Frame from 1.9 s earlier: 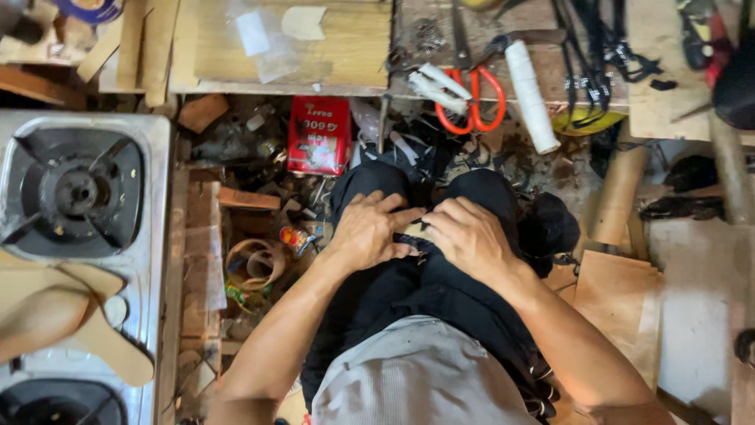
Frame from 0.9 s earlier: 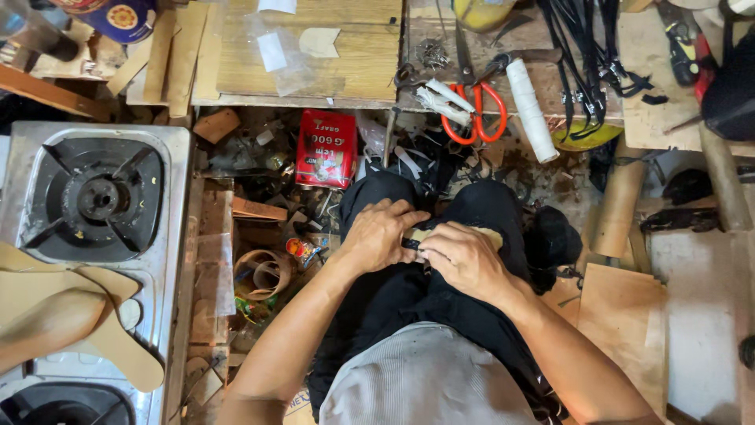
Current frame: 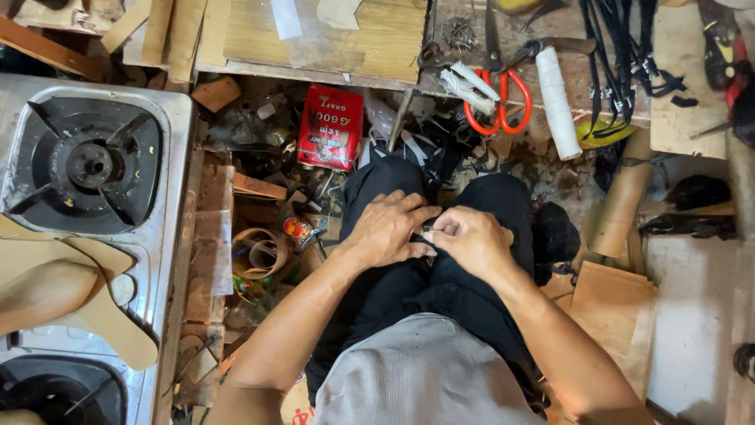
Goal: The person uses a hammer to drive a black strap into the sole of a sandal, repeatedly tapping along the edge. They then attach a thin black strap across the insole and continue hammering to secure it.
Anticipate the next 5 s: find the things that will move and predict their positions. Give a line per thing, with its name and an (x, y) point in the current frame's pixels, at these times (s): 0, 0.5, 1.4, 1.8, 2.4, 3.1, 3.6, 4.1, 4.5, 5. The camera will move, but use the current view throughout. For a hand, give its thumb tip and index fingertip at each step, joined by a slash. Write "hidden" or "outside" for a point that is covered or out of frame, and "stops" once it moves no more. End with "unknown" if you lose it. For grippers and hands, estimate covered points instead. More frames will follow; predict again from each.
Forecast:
black mesh sandal on a wooden last: (429, 235) (430, 238) (428, 238) (433, 238) (451, 212) stops
hammer with white-wrapped handle: (554, 90) (554, 90) (554, 90) (554, 90) (551, 78) (476, 248) (481, 247) (467, 248) (489, 245) (514, 291)
left hand: (425, 254)/(437, 209) (429, 259)/(437, 214) (424, 255)/(438, 216) (418, 252)/(436, 215) (429, 232)/(436, 189) (425, 234)/(433, 193) (423, 235)/(434, 195) (420, 233)/(435, 193) (424, 234)/(432, 193) (425, 237)/(434, 194)
right hand: (431, 232)/(439, 226) (436, 233)/(436, 224) (436, 233)/(432, 227) (429, 248)/(426, 231) (529, 106)/(553, 76) (466, 267)/(481, 236) (472, 266)/(487, 235) (460, 264)/(472, 239) (483, 269)/(495, 246) (476, 285)/(482, 272)

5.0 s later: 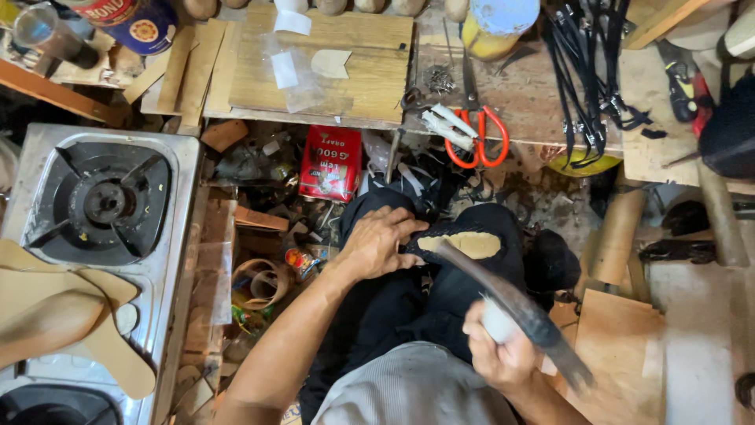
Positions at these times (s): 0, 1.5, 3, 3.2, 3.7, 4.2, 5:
black mesh sandal on a wooden last: (441, 244) (442, 247) (419, 233) (417, 235) (414, 234) (404, 236) (420, 237)
hammer with white-wrapped handle: (503, 319) (504, 145) (514, 124) stops
left hand: (415, 266)/(423, 225) (407, 260)/(399, 221) (293, 278)/(280, 258) (233, 302)/(218, 289) (277, 287)/(246, 265) (395, 265)/(373, 207) (404, 254)/(391, 204)
right hand: (465, 313)/(471, 300) (502, 167)/(521, 130) (405, 255)/(405, 222) stops

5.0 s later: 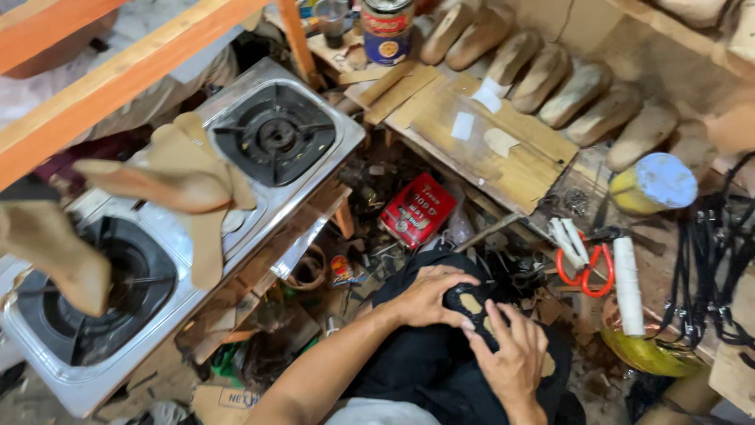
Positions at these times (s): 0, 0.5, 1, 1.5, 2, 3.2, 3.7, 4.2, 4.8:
black mesh sandal on a wooden last: (486, 325) (487, 321) (485, 325) (480, 337) (489, 336) stops
long tan strip: (385, 84) (385, 84) (385, 84) (385, 84) (388, 83) (394, 89) (399, 82) (442, 223) (499, 352)
left hand: (471, 329)/(483, 281) (462, 329)/(473, 284) (460, 332)/(470, 285) (439, 339)/(455, 306) (398, 81)/(387, 69) (386, 114)/(382, 105) (400, 101)/(394, 94) (425, 224)/(451, 217) (458, 317)/(472, 290)
right hand: (472, 333)/(490, 304) (470, 329)/(488, 298) (472, 332)/(494, 302) (512, 364)/(520, 357) (475, 386)/(479, 377) (478, 378)/(482, 371) (479, 379)/(481, 375) (488, 387)/(501, 371) (543, 383)/(547, 371)

